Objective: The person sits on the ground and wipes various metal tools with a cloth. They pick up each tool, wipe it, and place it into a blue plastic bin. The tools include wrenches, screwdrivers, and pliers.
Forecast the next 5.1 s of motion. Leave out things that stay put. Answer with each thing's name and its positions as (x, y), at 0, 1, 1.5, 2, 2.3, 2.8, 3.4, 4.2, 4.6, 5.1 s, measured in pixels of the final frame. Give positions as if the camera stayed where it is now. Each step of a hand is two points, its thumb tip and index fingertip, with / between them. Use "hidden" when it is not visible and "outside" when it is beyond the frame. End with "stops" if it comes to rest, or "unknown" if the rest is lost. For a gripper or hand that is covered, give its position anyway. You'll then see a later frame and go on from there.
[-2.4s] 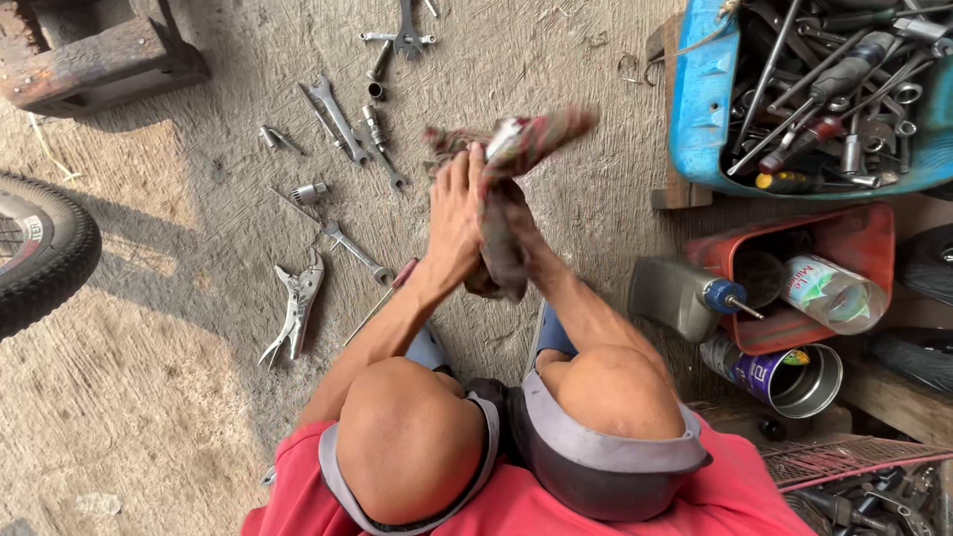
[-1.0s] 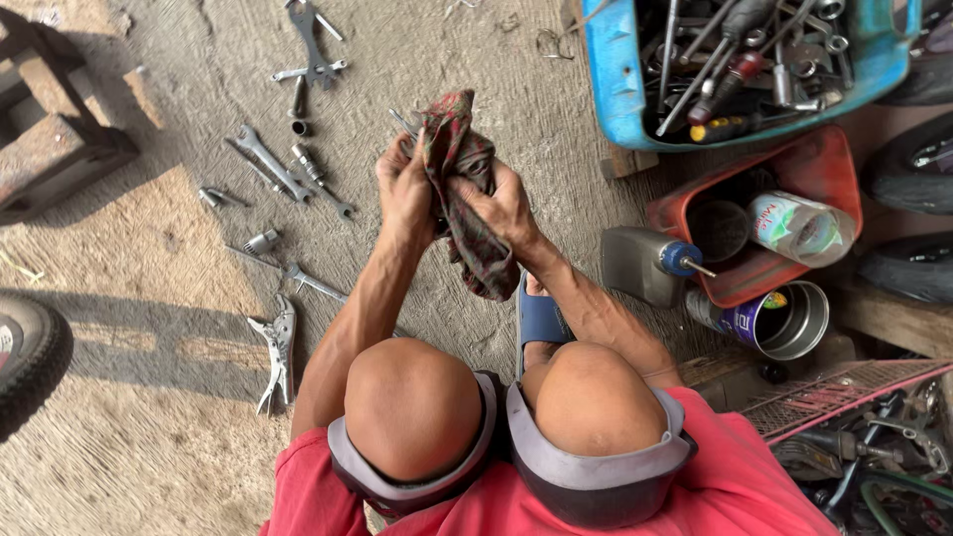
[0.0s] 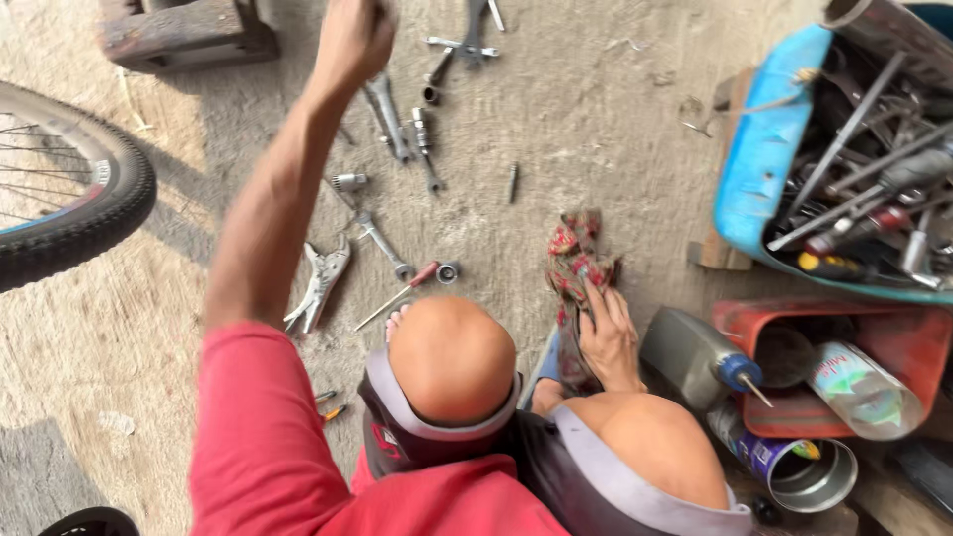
dirty red patterned cloth: (578, 275) (575, 280) (577, 284) (599, 216) (508, 201) (529, 199) (526, 208) (469, 203) (514, 197) (585, 206)
bunch of steel wrenches: (390, 122) (395, 114) (410, 146) (449, 183) (476, 219) (500, 198) (531, 173) (420, 116) (480, 149) (439, 152)
right hand: (574, 316)/(592, 274) (558, 357)/(589, 293) (562, 351)/(592, 292) (577, 247)/(604, 185) (491, 187)/(508, 153) (517, 173)/(534, 156) (539, 161)/(528, 172) (492, 228)/(491, 206) (505, 175)/(525, 156) (559, 205)/(582, 161)

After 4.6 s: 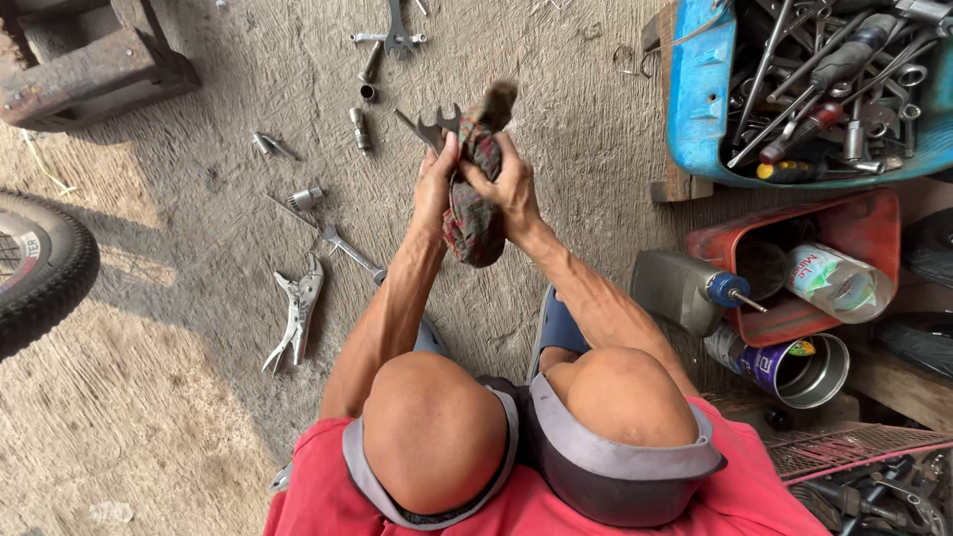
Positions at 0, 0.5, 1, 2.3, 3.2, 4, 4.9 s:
dirty red patterned cloth: (476, 182) (547, 177) (520, 113) (472, 204) (569, 102) (573, 267) (472, 145)
bunch of steel wrenches: (438, 137) (401, 144) (447, 183) (433, 141) (488, 169) hidden hidden
left hand: (451, 134)/(466, 130) (425, 132)/(440, 140) (464, 187)/(478, 193) (447, 140)/(466, 136) (501, 175)/(517, 171) outside (487, 200)/(478, 186)
right hand: (465, 160)/(480, 139) (525, 178)/(536, 134) (498, 125)/(500, 92) (454, 174)/(464, 145) (547, 135)/(541, 115) (555, 264)/(571, 232) (475, 145)/(476, 125)

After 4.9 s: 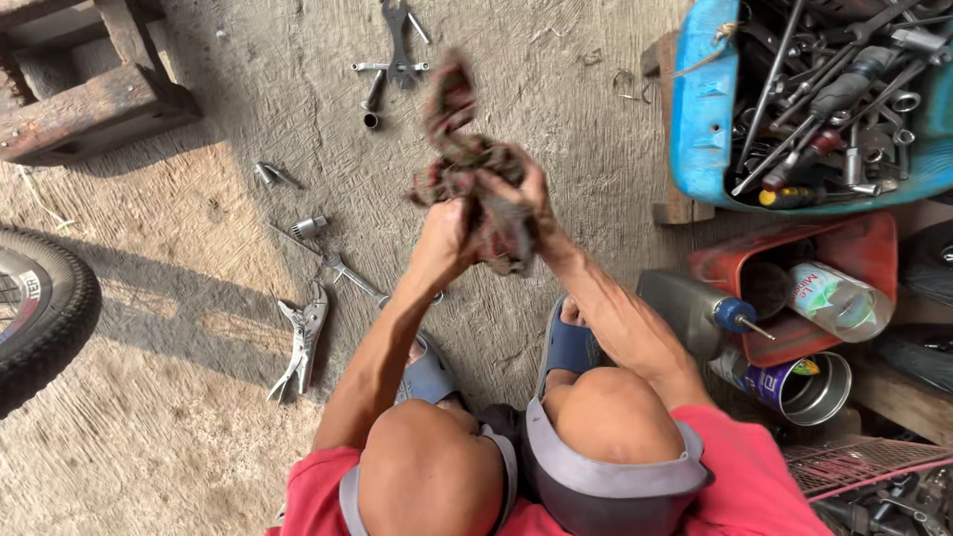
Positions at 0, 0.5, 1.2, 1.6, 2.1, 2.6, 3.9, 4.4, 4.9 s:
dirty red patterned cloth: (476, 176) (503, 161) (500, 167) (594, 173) (562, 227) (494, 210) (502, 185) (547, 196) (568, 239)
chrome socket adapter: hidden hidden (476, 168) (573, 126) hidden hidden hidden hidden hidden
blue-banded socket: (433, 282) (433, 282) (433, 282) (433, 282) (433, 282) (453, 240) (481, 191) (505, 163) (709, 117)
left hand: (492, 231)/(483, 217) (476, 206)/(483, 166) (486, 160)/(497, 164) (550, 108)/(558, 118) (458, 253)/(448, 234) (478, 246)/(483, 224) (481, 198)/(471, 192) (504, 183)/(500, 154) (725, 131)/(712, 112)
right hand: (480, 178)/(480, 158) (496, 166)/(502, 137) (496, 170)/(500, 141) (586, 186)/(571, 168) (552, 253)/(582, 219) (495, 275)/(513, 206) (514, 189)/(513, 160) (536, 177)/(538, 144) (577, 200)/(576, 189)

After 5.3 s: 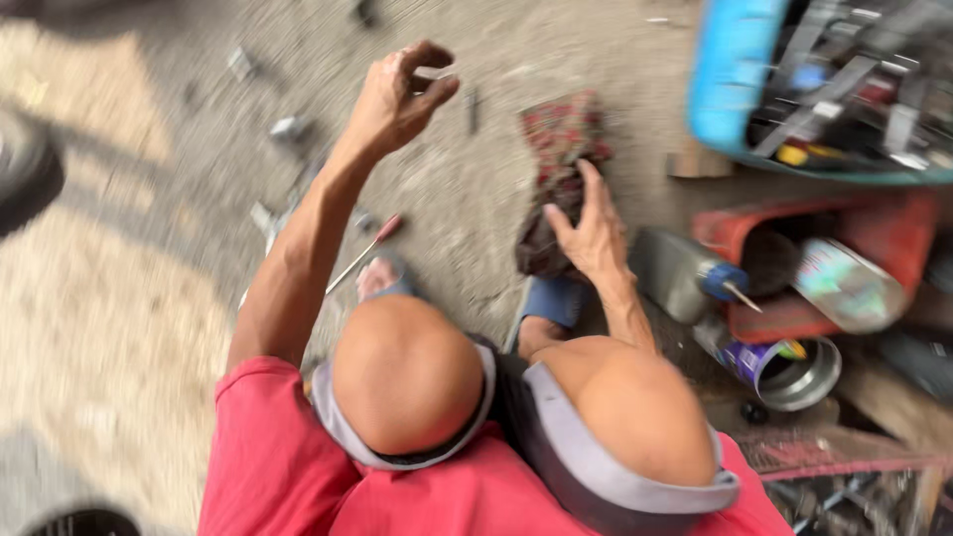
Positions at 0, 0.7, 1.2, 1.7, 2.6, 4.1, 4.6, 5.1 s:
dirty red patterned cloth: (561, 179) (475, 170) (539, 81) (477, 115) (574, 210) (506, 130) (522, 129) (486, 127)
red-handled screwdriver: (366, 252) (404, 168) (433, 104) (468, 27) (852, 10) stops
short dark steel socket: (362, 15) (362, 15) (362, 15) (362, 15) (362, 15) (461, 137) hidden hidden
left hand: (447, 86)/(440, 66) (451, 214)/(459, 180) (418, 160)/(427, 159) (454, 174)/(465, 157) outside (479, 159)/(465, 73) (500, 163)/(493, 88) (452, 117)/(449, 80)
right hand: (547, 213)/(582, 166) (473, 204)/(504, 137) (504, 81)/(489, 60) (468, 128)/(467, 97) (568, 202)/(582, 176) (511, 109)/(507, 82) (499, 135)/(532, 67) (502, 103)/(504, 79)

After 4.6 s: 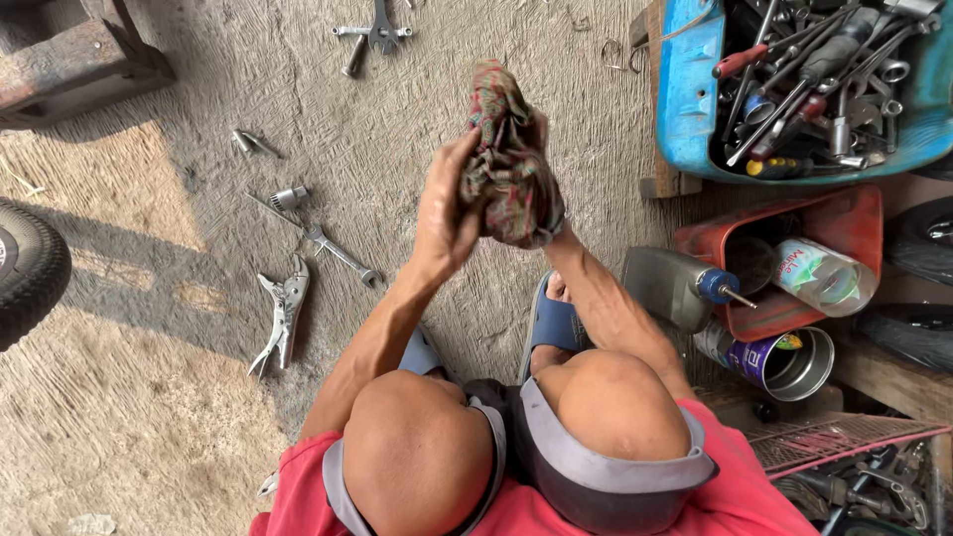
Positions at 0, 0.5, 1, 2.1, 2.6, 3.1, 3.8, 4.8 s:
dirty red patterned cloth: (506, 161) (476, 161) (503, 147) (497, 135) (488, 147) (502, 159) (498, 158) (531, 258)
short dark steel socket: hidden hidden hidden hidden hidden (452, 144) (467, 177) (618, 86)
left hand: (489, 192)/(478, 128) (446, 156)/(438, 126) (492, 182)/(455, 116) (485, 170)/(469, 123) (480, 193)/(482, 131) (459, 158)/(466, 135) (466, 191)/(468, 162) (664, 107)/(641, 101)
right hand: (487, 168)/(507, 109) (490, 139)/(487, 120) (547, 111)/(526, 107) (566, 137)/(546, 126) (495, 158)/(517, 139) (535, 133)/(522, 133) (506, 136)/(511, 138) (523, 219)/(537, 208)

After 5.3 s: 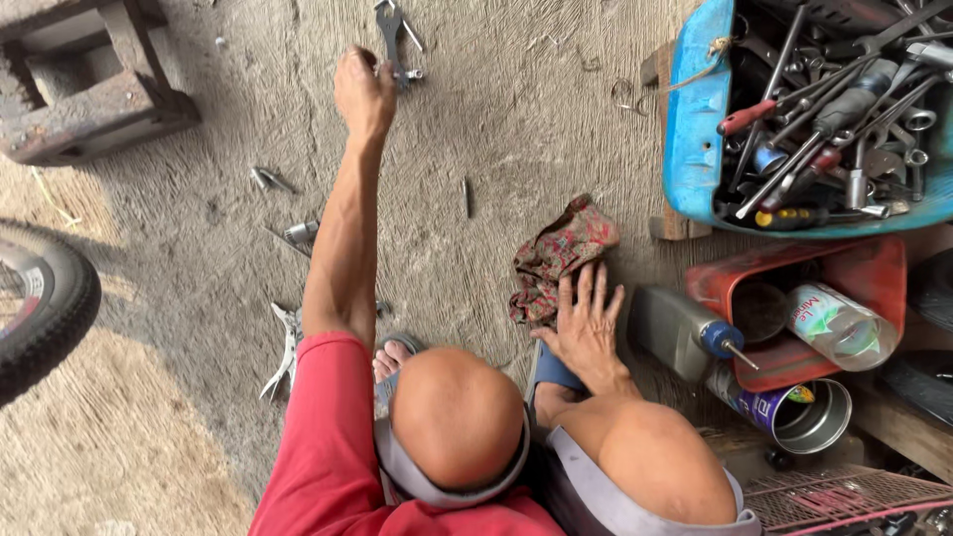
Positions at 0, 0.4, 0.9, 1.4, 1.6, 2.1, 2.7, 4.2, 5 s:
dirty red patterned cloth: (560, 261) (565, 250) (451, 190) (489, 197) (505, 193) (498, 190) (480, 227) (504, 240) (574, 280)
flat dark cone wrench: (392, 40) (397, 63) (435, 234) hidden hidden hidden (421, 220) hidden (837, 139)
left hand: (391, 64)/(373, 62) (391, 90)/(384, 90) (450, 246)/(455, 231) (495, 263)/(477, 220) (519, 343)/(512, 283) (481, 257)/(457, 214) (415, 208)/(418, 215) (500, 160)/(507, 170) (386, 60)/(406, 34)
right hand: (535, 328)/(570, 268) (576, 281)/(574, 243) (458, 204)/(468, 156) (494, 227)/(494, 198) (525, 181)/(520, 174) (504, 202)/(512, 175) (506, 258)/(511, 213) (499, 230)/(494, 222) (566, 305)/(586, 272)

